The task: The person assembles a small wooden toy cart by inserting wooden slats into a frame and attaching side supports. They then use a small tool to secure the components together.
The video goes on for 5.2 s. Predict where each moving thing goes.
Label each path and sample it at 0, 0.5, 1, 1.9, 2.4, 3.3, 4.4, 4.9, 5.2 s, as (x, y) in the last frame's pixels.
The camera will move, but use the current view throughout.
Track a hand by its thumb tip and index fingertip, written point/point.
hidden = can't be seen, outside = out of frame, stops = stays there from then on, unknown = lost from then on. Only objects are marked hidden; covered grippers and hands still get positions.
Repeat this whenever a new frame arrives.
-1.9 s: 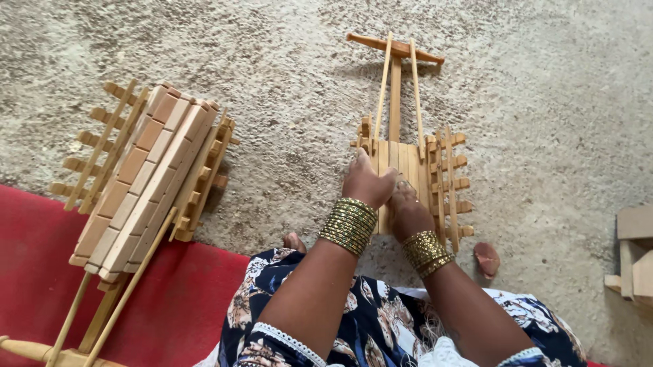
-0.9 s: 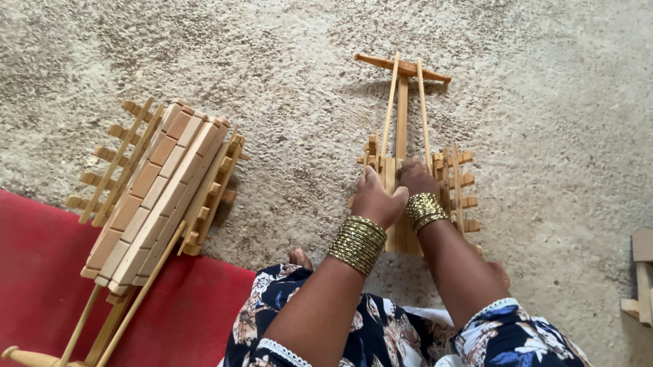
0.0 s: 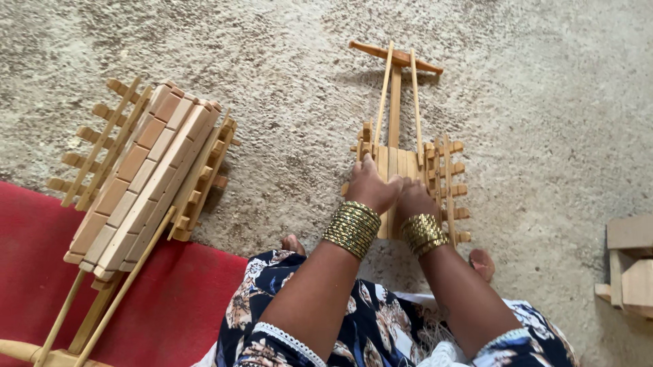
wooden toy cart with empty slatted bed: (395, 164) (395, 165) (397, 163) (397, 165) (396, 162) (402, 166) (411, 180) (408, 175) (408, 172)
small piece of sandpaper: hidden hidden hidden hidden (396, 131) (388, 200) (426, 229) hidden hidden
left hand: (399, 178)/(362, 154) (399, 180)/(362, 155) (380, 170)/(354, 160) (363, 155)/(364, 155) (367, 154)/(370, 154) (368, 158)/(373, 158) (397, 203)/(354, 186) (385, 203)/(358, 197) (378, 196)/(357, 188)
right hand: (399, 193)/(408, 184) (390, 213)/(395, 215) (373, 174)/(381, 166) (374, 217)/(370, 194) (402, 138)/(389, 130) (397, 208)/(387, 197) (432, 240)/(416, 244) (413, 237)/(411, 238) (397, 238)/(388, 240)

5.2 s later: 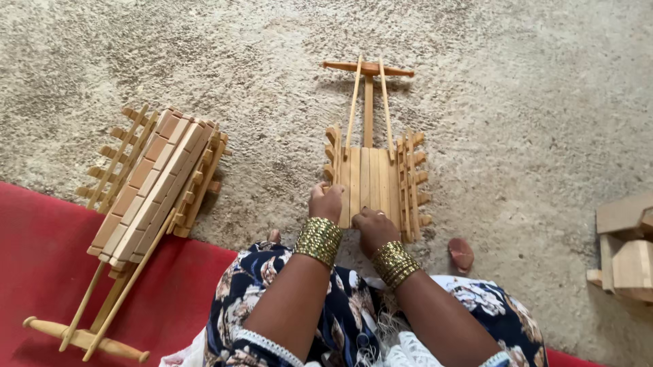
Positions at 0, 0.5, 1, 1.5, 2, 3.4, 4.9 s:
left hand: (341, 187)/(327, 183) (347, 183)/(330, 177) (342, 174)/(339, 174) (328, 167)/(341, 173) (334, 165)/(342, 179) (332, 164)/(342, 179) (328, 165)/(340, 169)
right hand: (363, 225)/(356, 227) (345, 212)/(346, 217) (352, 200)/(348, 186) (353, 184)/(352, 188) (344, 191)/(345, 194) (350, 214)/(341, 208) (350, 205)/(339, 195)

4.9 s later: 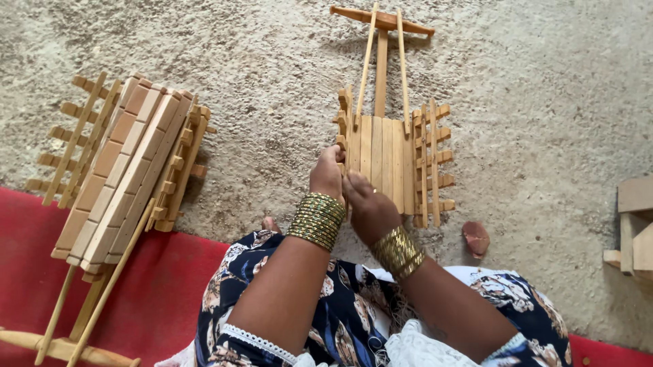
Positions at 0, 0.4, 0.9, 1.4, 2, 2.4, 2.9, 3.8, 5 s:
small piece of sandpaper: hidden hidden hidden hidden hidden (371, 130) hidden hidden (366, 169)
left hand: (334, 147)/(347, 151) (334, 147)/(347, 154) (338, 149)/(350, 156) (339, 150)/(346, 154) (359, 155)/(335, 157) (359, 158)/(335, 156) (366, 162)/(340, 160) (367, 162)/(337, 157) (342, 128)/(348, 152)
right hand: (359, 193)/(347, 181) (354, 183)/(342, 177) (351, 181)/(346, 177) (350, 179)/(344, 179) (365, 149)/(365, 139) (353, 155)/(354, 133) (353, 142)/(351, 139) (366, 185)/(368, 174) (365, 173)/(357, 160)

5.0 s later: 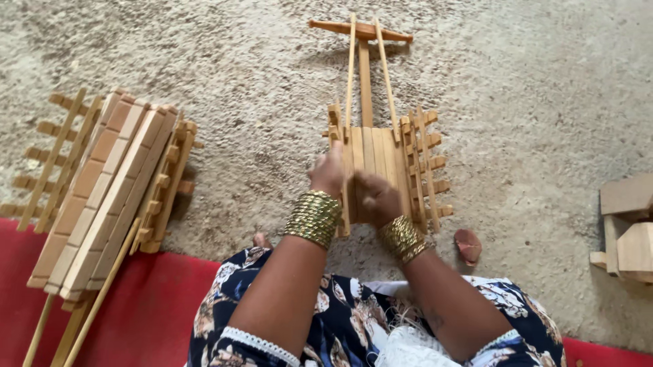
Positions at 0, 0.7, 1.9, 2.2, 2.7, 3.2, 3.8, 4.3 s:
small piece of sandpaper: (358, 181) hidden hidden (409, 179) hidden hidden hidden hidden
left hand: (333, 141)/(339, 164) (320, 136)/(332, 137) (336, 137)/(332, 145) (354, 154)/(328, 147) (349, 169)/(330, 147) (354, 161)/(329, 148) (358, 157)/(327, 147) (357, 157)/(327, 149)
right hand: (357, 185)/(348, 173) (346, 171)/(339, 148) (341, 170)/(336, 168) (422, 193)/(411, 184) (410, 127)/(412, 119) (416, 181)/(415, 164) (406, 131)/(409, 112) (408, 166)/(409, 150)

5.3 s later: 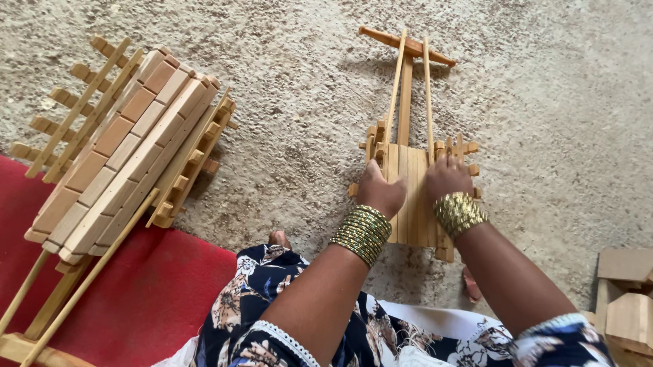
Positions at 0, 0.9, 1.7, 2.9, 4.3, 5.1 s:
wooden toy cart with empty slatted bed: (403, 164) (416, 169) (438, 171) stops
small piece of sandpaper: hidden (478, 212) (488, 199) (484, 188) hidden (483, 223)
left hand: (402, 179)/(368, 162) (385, 197)/(362, 159) (379, 191)/(374, 157) stops
right hand: (435, 178)/(441, 171) (472, 235)/(474, 209) (488, 221)/(484, 197) (492, 213)/(477, 190) (478, 211)/(466, 200) (481, 226)/(477, 223)

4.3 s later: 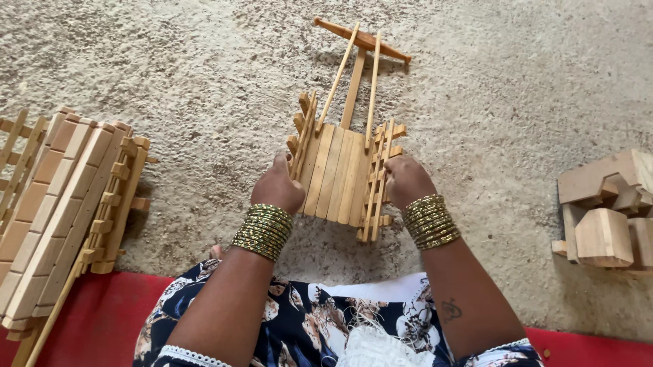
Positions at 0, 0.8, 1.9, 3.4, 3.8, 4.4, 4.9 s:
small piece of sandpaper: hidden (406, 183) (390, 193) (373, 178) (365, 178) (350, 179) (347, 186)
right hand: (399, 173)/(387, 166) (404, 186)/(402, 185) (384, 192)/(384, 188) (376, 202)/(369, 194) (359, 218)/(351, 211) (368, 183)/(357, 158) (356, 188)/(353, 176)

